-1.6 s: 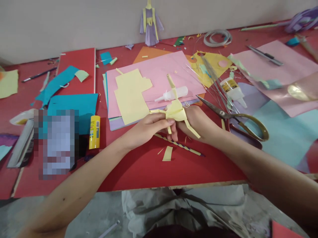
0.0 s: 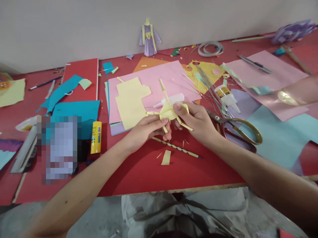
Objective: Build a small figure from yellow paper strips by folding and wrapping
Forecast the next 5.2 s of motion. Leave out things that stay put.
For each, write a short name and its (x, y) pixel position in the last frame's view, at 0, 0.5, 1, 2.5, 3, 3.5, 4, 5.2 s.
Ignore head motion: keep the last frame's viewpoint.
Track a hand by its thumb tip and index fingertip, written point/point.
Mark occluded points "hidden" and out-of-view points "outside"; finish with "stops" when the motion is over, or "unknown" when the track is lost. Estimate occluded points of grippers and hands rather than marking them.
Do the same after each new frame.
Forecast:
yellow paper strip figure: (169, 111) (169, 112) (168, 113) (168, 116) (169, 117) (169, 117) (171, 118) (173, 117)
left hand: (170, 118)/(169, 130) (171, 120)/(170, 130) (172, 121)/(171, 131) (172, 123)/(171, 135) (174, 127)/(173, 135) (174, 128)/(172, 135) (174, 130)/(172, 136) (177, 125)/(173, 138)
right hand: (173, 105)/(178, 122) (174, 106)/(179, 123) (171, 108)/(178, 124) (165, 115)/(170, 132) (166, 116)/(169, 136) (166, 117)/(169, 135) (166, 121)/(165, 127) (164, 122)/(170, 139)

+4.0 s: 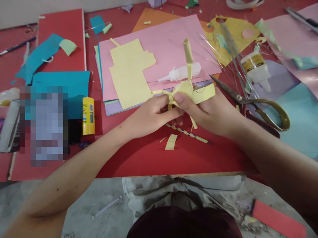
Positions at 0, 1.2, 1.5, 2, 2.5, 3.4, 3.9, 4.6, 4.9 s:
left hand: (186, 109)/(181, 118) (195, 101)/(183, 120) (193, 96)/(183, 121) (187, 100)/(182, 120) (182, 103)/(182, 118) (179, 110)/(181, 119) (178, 111)/(181, 121) (178, 113)/(179, 122) (179, 110)/(183, 119)
right hand: (176, 96)/(173, 106) (174, 98)/(179, 121) (173, 100)/(178, 118) (175, 95)/(179, 119) (177, 94)/(176, 120) (173, 100)/(177, 122) (172, 100)/(179, 119) (172, 102)/(175, 113) (173, 100)/(178, 117)

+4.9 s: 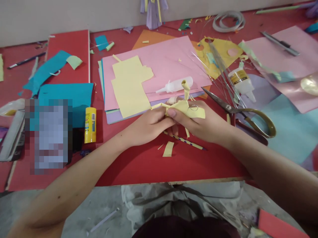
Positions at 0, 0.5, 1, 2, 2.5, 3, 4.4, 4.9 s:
yellow paper strip figure: (181, 107) (182, 106) (181, 108) (182, 113) (186, 108) (182, 100) (173, 101) (170, 102)
yellow and purple striped pencil: (181, 139) (181, 139) (181, 139) (181, 139) (180, 147) (178, 144) stops
left hand: (175, 119)/(179, 128) (176, 117)/(179, 127) (175, 119)/(177, 130) (177, 121)/(177, 130) (183, 114)/(177, 131) (179, 111)/(173, 129) (165, 97)/(162, 125) (159, 92)/(169, 101)
right hand: (168, 111)/(173, 125) (166, 113)/(174, 128) (168, 111)/(175, 128) (166, 119)/(170, 119) (174, 112)/(182, 118) (181, 104)/(188, 116) (175, 106)/(187, 116) (173, 107)/(190, 116)

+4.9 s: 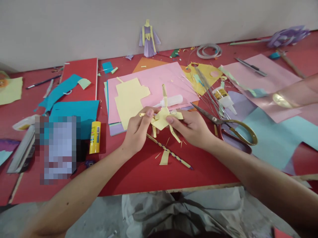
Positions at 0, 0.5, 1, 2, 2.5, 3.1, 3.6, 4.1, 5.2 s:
yellow paper strip figure: (162, 118) (170, 122) (170, 119) (160, 109) (161, 107) (160, 104) (159, 110) (161, 109) (167, 115)
left hand: (153, 111)/(162, 116) (157, 120)/(163, 120) (166, 127)/(161, 122) (156, 108)/(151, 116) (159, 112)/(155, 114) (154, 108)/(153, 110) (150, 105)/(149, 108) (155, 110)/(154, 112) (164, 119)/(165, 122)
right hand: (165, 121)/(180, 129) (169, 115)/(183, 127) (170, 119)/(183, 127) (162, 121)/(167, 134) (164, 117)/(172, 131) (168, 112)/(171, 126) (169, 117)/(175, 128) (170, 110)/(169, 117) (176, 102)/(176, 100)

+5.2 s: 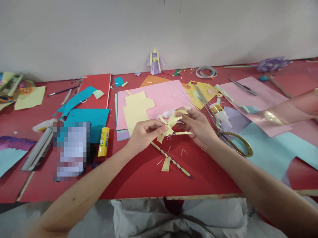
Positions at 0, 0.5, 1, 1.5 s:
yellow paper strip figure: (169, 125) (169, 124) (168, 120) (171, 117)
left hand: (167, 128)/(168, 130) (166, 125)/(166, 128) (158, 120)/(158, 118) (158, 123)/(167, 119)
right hand: (177, 114)/(177, 112) (175, 117)/(174, 119) (183, 111)/(182, 112) (187, 109)/(185, 110)

